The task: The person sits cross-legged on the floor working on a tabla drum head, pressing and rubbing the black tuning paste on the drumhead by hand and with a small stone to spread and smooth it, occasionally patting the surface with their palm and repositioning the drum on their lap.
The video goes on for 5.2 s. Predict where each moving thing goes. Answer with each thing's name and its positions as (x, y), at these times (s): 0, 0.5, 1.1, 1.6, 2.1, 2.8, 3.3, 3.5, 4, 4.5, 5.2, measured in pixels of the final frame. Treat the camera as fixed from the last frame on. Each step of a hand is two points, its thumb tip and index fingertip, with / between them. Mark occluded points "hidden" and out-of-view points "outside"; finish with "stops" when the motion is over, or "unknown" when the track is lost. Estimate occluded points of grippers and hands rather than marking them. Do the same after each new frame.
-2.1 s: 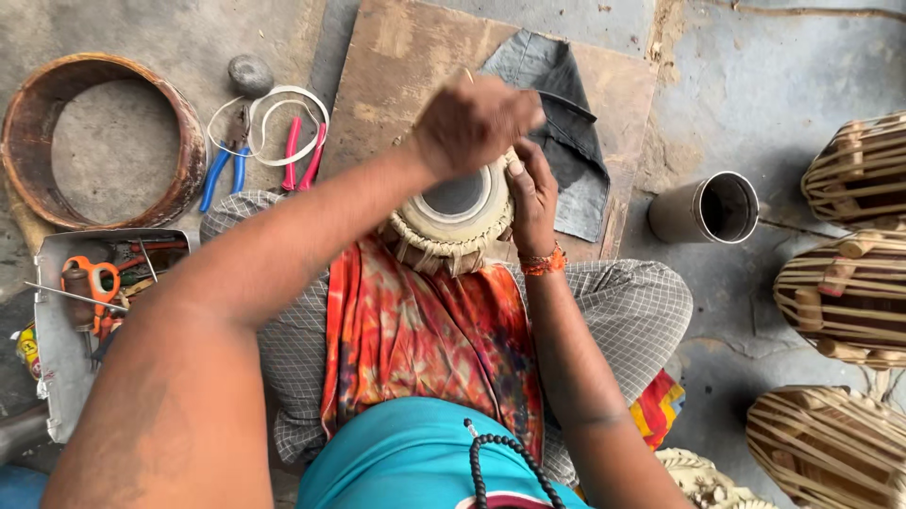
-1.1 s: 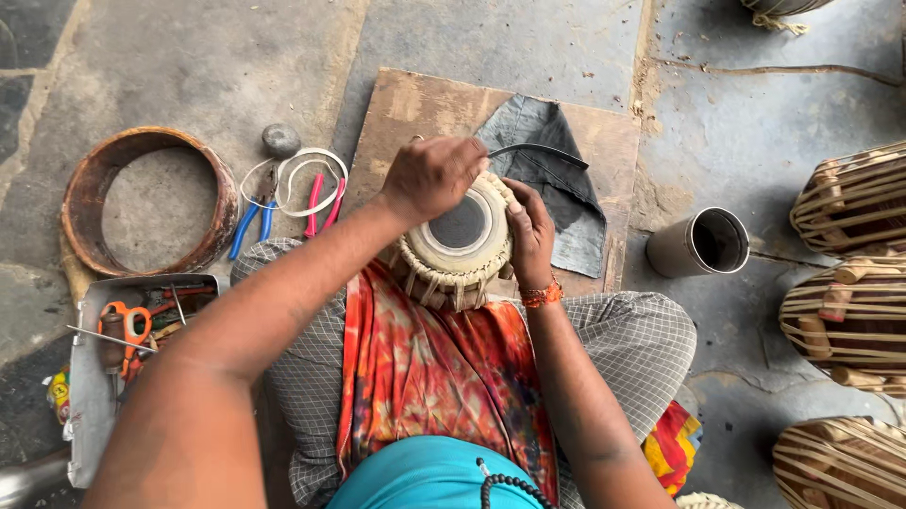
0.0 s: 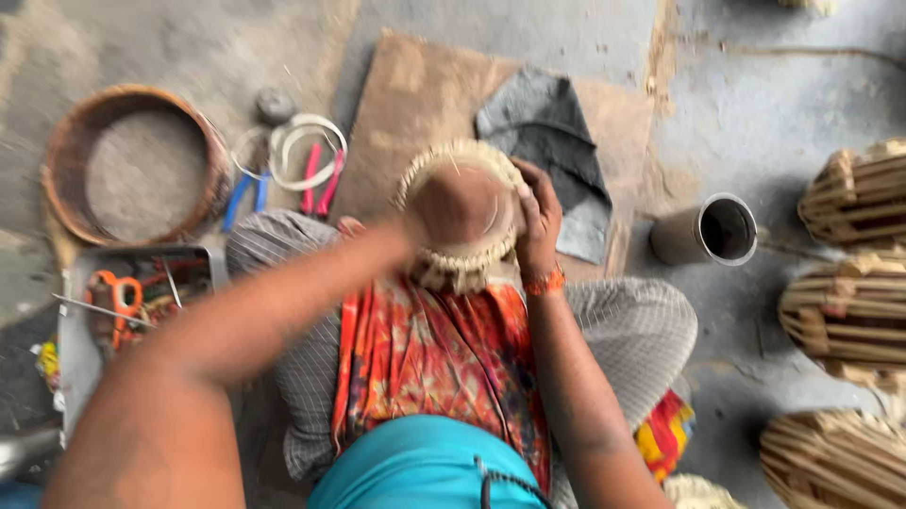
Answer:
small tabla drum with black-centred head: (457, 216) (454, 213) (446, 193) (446, 209) (439, 198) (440, 197) (445, 214) (438, 200) (443, 213) (437, 198) (442, 206)
left hand: (506, 192)/(494, 192) (501, 170)/(487, 166) (491, 176)/(479, 172) (496, 180)/(485, 175) (509, 201)/(503, 181) (502, 169)/(489, 165) (506, 168)/(498, 160) (496, 175)/(497, 167) (502, 157)/(487, 154) (520, 206)/(504, 192) (531, 229)/(515, 216)
right hand: (522, 185)/(515, 162) (517, 176)/(509, 155) (508, 166)/(497, 144) (505, 165)/(492, 145) (501, 170)/(490, 150) (501, 174)/(488, 149) (499, 168)/(488, 148) (499, 173)/(487, 151) (500, 167)/(490, 148) (485, 185)/(485, 152) (500, 181)/(494, 158)

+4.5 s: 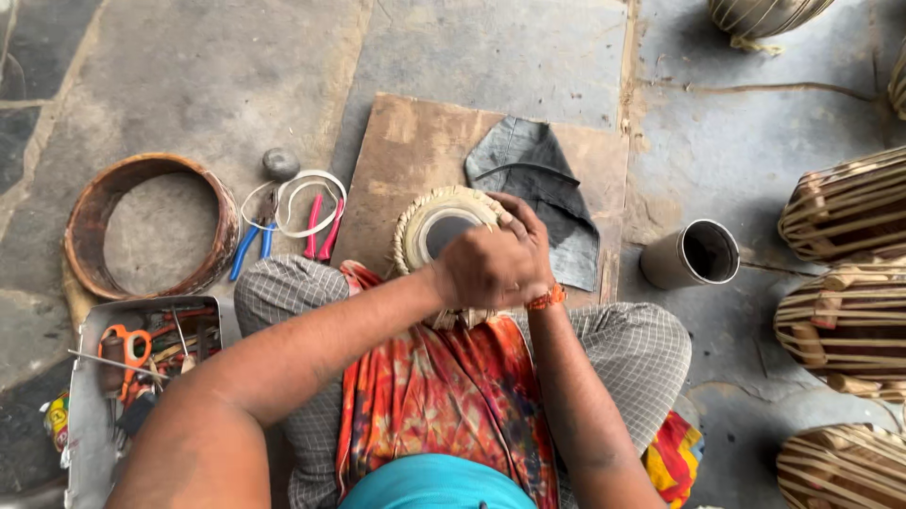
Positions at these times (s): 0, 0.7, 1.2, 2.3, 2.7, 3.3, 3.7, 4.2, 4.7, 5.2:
small tabla drum with black-centred head: (449, 243) (453, 250) (457, 264) (452, 254) (454, 249) (448, 252) stops
left hand: (528, 247)/(512, 236) (540, 268)/(525, 257) (516, 209)/(501, 203) (529, 240)/(515, 237) (500, 246)/(486, 245) (490, 231)/(480, 235) (509, 237)/(493, 245) (499, 205)/(485, 220) (494, 211)/(482, 219) (491, 192)/(482, 186)
right hand: (493, 229)/(491, 199) (506, 224)/(499, 203) (507, 219)/(497, 200) (513, 226)/(502, 207) (511, 223)/(496, 203) (523, 274)/(521, 237) outside outside outside (493, 260)/(482, 225)

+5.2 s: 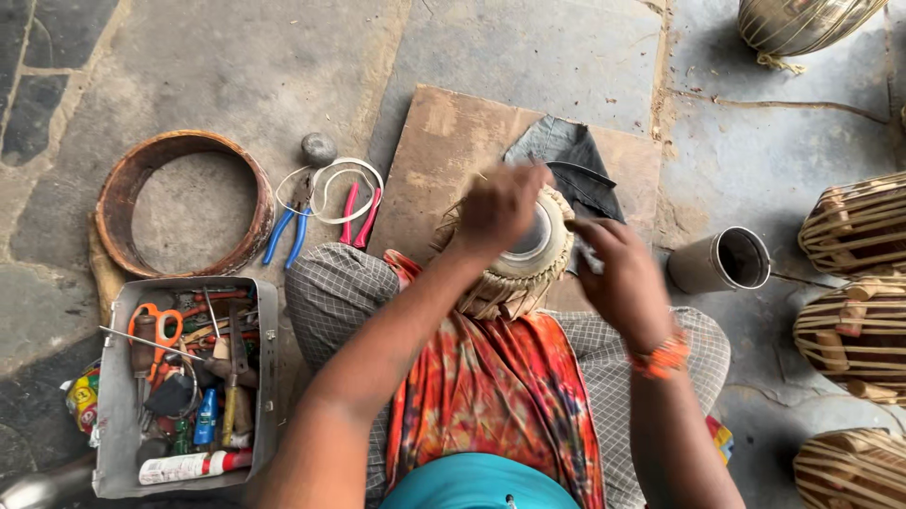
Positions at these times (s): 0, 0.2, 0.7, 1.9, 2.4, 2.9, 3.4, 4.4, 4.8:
small tabla drum with black-centred head: (512, 249) (493, 256) (500, 262) (515, 259) (528, 245) (513, 261) (528, 251) (531, 232) (531, 232)
smooth black polishing stone: hidden hidden hidden hidden hidden hidden hidden (611, 291) (616, 269)
left hand: (560, 190)/(549, 183) (562, 186)/(556, 140) (517, 203)/(531, 204) (520, 195)/(529, 197) (526, 200)/(540, 184) (522, 198)/(514, 196) (517, 190)/(516, 199) (506, 258)/(497, 202) (541, 315)/(556, 261)
right hand: (571, 258)/(562, 222) (512, 251)/(537, 213) (479, 244)/(488, 237) (517, 238)/(527, 227) (514, 289)/(520, 277) (536, 240)/(537, 221) (494, 252)/(502, 243) (660, 241)/(643, 265) (654, 252)/(640, 264)

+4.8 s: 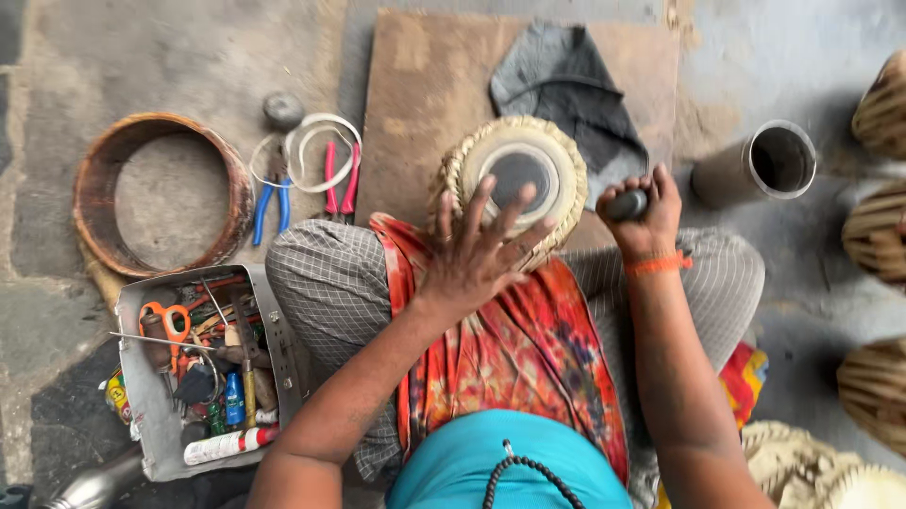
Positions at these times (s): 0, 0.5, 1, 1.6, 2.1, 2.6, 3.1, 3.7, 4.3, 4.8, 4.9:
small tabla drum with black-centred head: (512, 185) (512, 185) (512, 185) (512, 185) (512, 185) (512, 185) (512, 185) (510, 192) (503, 194) (512, 211) (508, 212)
smooth black polishing stone: (627, 205) (622, 228) (459, 280) (405, 164) (403, 162) (404, 165) hidden hidden hidden hidden hidden
left hand: (538, 282)/(548, 222) (512, 265)/(478, 195) (455, 261)/(456, 255) (409, 130)/(401, 143) (410, 135)/(401, 146) (402, 131)/(403, 146) (471, 141)/(471, 142) (595, 178)/(613, 159) (589, 169)/(587, 159) (572, 140)/(553, 140) (576, 167)/(574, 159)
right hand: (672, 179)/(655, 196) (649, 219)/(616, 206) (510, 292)/(534, 207) (548, 241)/(582, 152) (558, 268)/(555, 195) (517, 319)/(534, 240) (560, 224)/(581, 161) (570, 191)/(575, 149) (572, 192)/(575, 153) (586, 186)/(578, 151) (578, 188)/(577, 151)

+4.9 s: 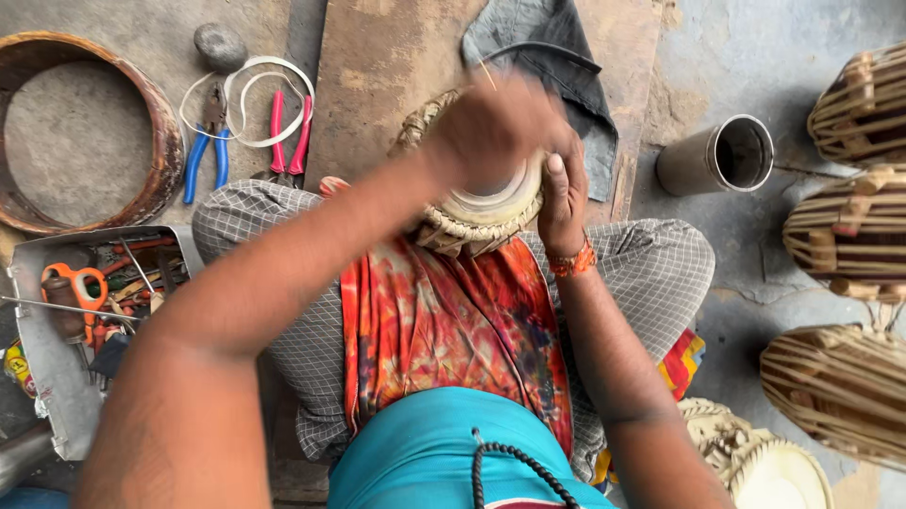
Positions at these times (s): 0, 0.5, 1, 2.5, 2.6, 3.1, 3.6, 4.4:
left hand: (546, 134)/(545, 124) (549, 110)/(535, 113) (563, 146)/(541, 163) (548, 117)/(538, 126) (547, 101)/(533, 115) (553, 111)/(551, 101) (570, 114)/(561, 101) (558, 93)/(547, 92)
right hand: (546, 157)/(549, 117) (550, 158)/(547, 110) (556, 343)/(542, 331) unknown

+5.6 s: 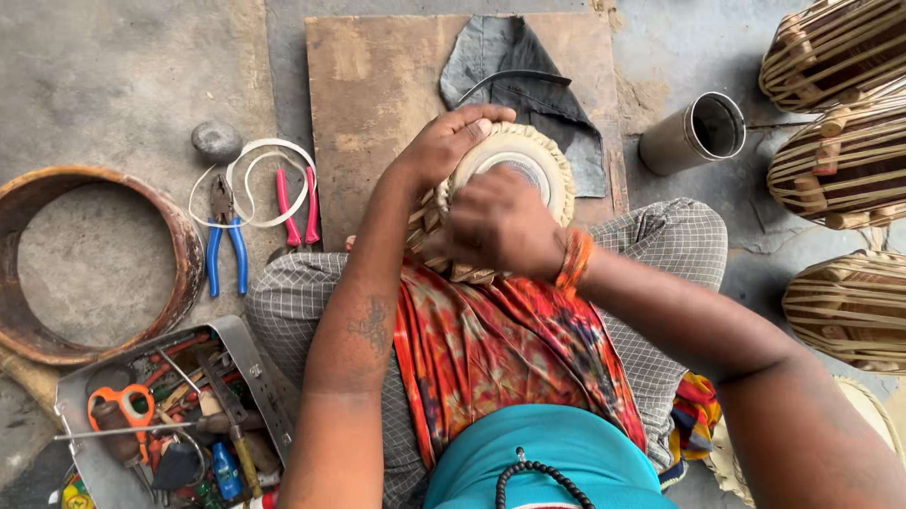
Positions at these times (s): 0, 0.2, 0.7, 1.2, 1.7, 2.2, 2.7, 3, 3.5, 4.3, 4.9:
small tabla drum with black-centred head: (500, 195) (490, 209) (505, 195) (491, 207) (500, 192) (497, 203) (506, 190) (509, 185) (499, 196) (511, 182) (519, 181)
left hand: (487, 124)/(507, 120) (486, 124)/(499, 111) (483, 126)/(501, 122) (486, 123)/(491, 125) (476, 114)/(469, 120) (487, 125)/(499, 113) (482, 119)/(493, 111) (477, 124)/(486, 113) (462, 113)/(454, 116) (472, 118)/(487, 117) (469, 122)/(480, 127)
right hand: (465, 198)/(484, 188) (472, 164)/(488, 157) (466, 208)/(476, 197) (479, 194)/(484, 177) (481, 161)/(500, 148) (489, 172)/(495, 151) (488, 199)/(499, 184) (473, 218)/(484, 199) (460, 180)/(479, 161) (452, 224)/(472, 202) (459, 209)/(468, 190)

